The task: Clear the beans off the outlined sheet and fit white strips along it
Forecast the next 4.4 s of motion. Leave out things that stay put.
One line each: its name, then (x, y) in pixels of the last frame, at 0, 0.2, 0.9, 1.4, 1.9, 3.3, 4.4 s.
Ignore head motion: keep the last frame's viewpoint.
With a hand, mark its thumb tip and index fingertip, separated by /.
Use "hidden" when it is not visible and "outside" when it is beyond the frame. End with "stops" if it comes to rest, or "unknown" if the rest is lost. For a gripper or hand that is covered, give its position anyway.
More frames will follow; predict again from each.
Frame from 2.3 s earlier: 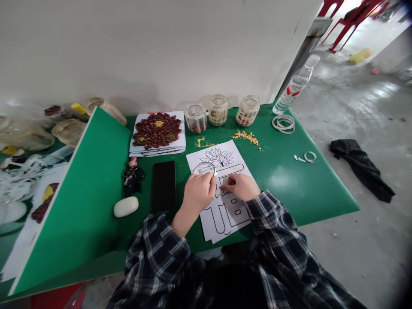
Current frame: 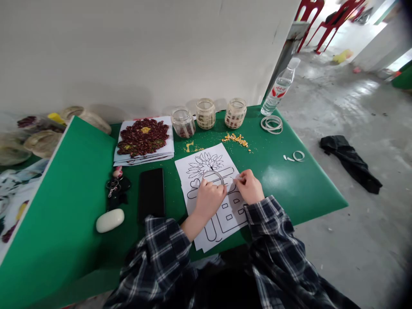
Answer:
white tape roll: (212, 182) (212, 182) (217, 184) (208, 176) (212, 176) (189, 183) (191, 186)
left hand: (226, 187)/(220, 195) (226, 187)/(220, 194) (232, 192)/(226, 199) (217, 191)/(216, 193) (220, 191)/(220, 191) (200, 187)/(197, 194) (225, 183)/(223, 186)
right hand: (236, 180)/(239, 178) (234, 180)/(236, 180) (231, 182)/(234, 185) (229, 183)/(226, 177) (228, 186)/(224, 182) (228, 184)/(233, 182) (231, 182)/(233, 184)

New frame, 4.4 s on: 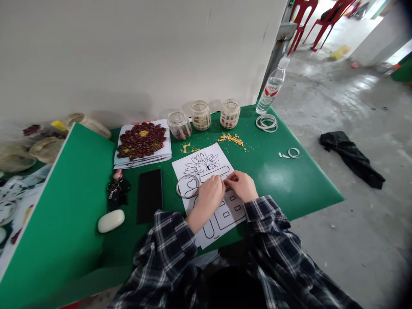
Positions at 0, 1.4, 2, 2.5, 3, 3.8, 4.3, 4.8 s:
white tape backing strip: hidden hidden (228, 178) (218, 177) (210, 192) (205, 195) (204, 194) (199, 195)
left hand: (221, 182)/(220, 185) (222, 183)/(221, 185) (229, 188)/(227, 192) (204, 186)/(204, 193) (207, 195)/(211, 200) (199, 194)/(203, 192) (199, 193)/(202, 193) (192, 187)/(195, 187)
right hand: (227, 181)/(229, 183) (227, 181)/(230, 182) (228, 183)/(231, 183) (229, 173)/(231, 178) (211, 192)/(214, 194) (209, 208)/(209, 210) (207, 208)/(208, 210) (205, 205)/(215, 212)

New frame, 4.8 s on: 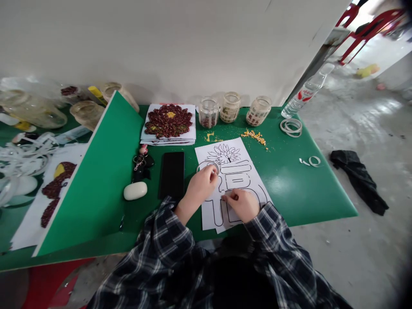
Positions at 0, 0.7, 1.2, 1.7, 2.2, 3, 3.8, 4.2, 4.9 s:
white tape roll: (209, 172) (207, 164) (215, 185) (214, 187) (219, 181) (216, 173) stops
left hand: (215, 175)/(218, 175) (211, 171)/(210, 174) (218, 176)/(215, 185) (223, 184)/(220, 192) (230, 184)/(226, 190) (232, 178)/(228, 183) (230, 177)/(228, 182) (228, 178)/(228, 182) (226, 181)/(227, 183)
right hand: (224, 194)/(233, 203) (238, 203)/(241, 200) (251, 198)/(249, 186) (250, 190)/(246, 195) (257, 183)/(255, 187) (253, 170)/(252, 174) (254, 170)/(252, 171) (244, 173)/(244, 175) (235, 177)/(235, 177)

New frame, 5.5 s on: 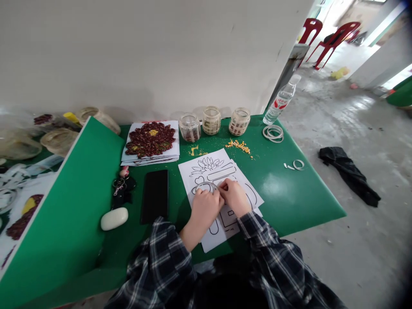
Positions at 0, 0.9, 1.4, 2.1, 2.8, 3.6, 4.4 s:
white tape roll: (206, 191) (203, 183) (199, 187) (201, 188) stops
right hand: (220, 189)/(220, 190) (216, 187)/(216, 187) (239, 182)/(240, 185) (237, 184)/(238, 187) (237, 184)/(238, 187) (230, 187)/(231, 189) (220, 192)/(220, 193)

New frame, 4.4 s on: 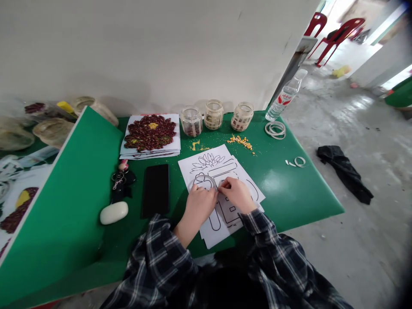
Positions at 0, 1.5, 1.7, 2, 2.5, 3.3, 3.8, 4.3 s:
white tape roll: (204, 185) (192, 174) (195, 172) (212, 181) (218, 187) (200, 188) stops
left hand: (218, 192)/(212, 196) (193, 181)/(199, 179) (197, 181)/(203, 177) (214, 192)/(217, 195) (223, 200)/(223, 204) (213, 191)/(209, 199) stops
right hand: (222, 188)/(222, 189) (224, 225)/(224, 200) (221, 221)/(222, 196) (232, 201)/(228, 188) (231, 192)/(230, 193) (243, 180)/(243, 183) (241, 181)/(241, 184) (240, 181)/(239, 183)

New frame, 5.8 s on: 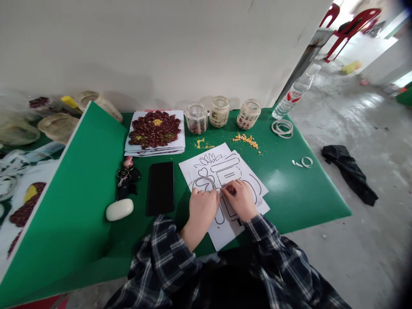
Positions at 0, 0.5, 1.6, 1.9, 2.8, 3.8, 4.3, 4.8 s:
white tape roll: (204, 188) (212, 193) (212, 185) (207, 187) stops
left hand: (217, 192)/(214, 200) (226, 196)/(221, 204) (223, 191)/(218, 200) (222, 193)/(216, 200) (222, 194)/(218, 202) (221, 194)/(217, 201) (222, 193)/(217, 201) (219, 194)/(214, 200)
right hand: (223, 188)/(226, 190) (224, 187)/(228, 192) (238, 185)/(238, 187) (249, 181)/(249, 184) (246, 181)/(247, 184) (232, 188)/(232, 190) (225, 192)/(225, 192) (224, 191)/(225, 192)

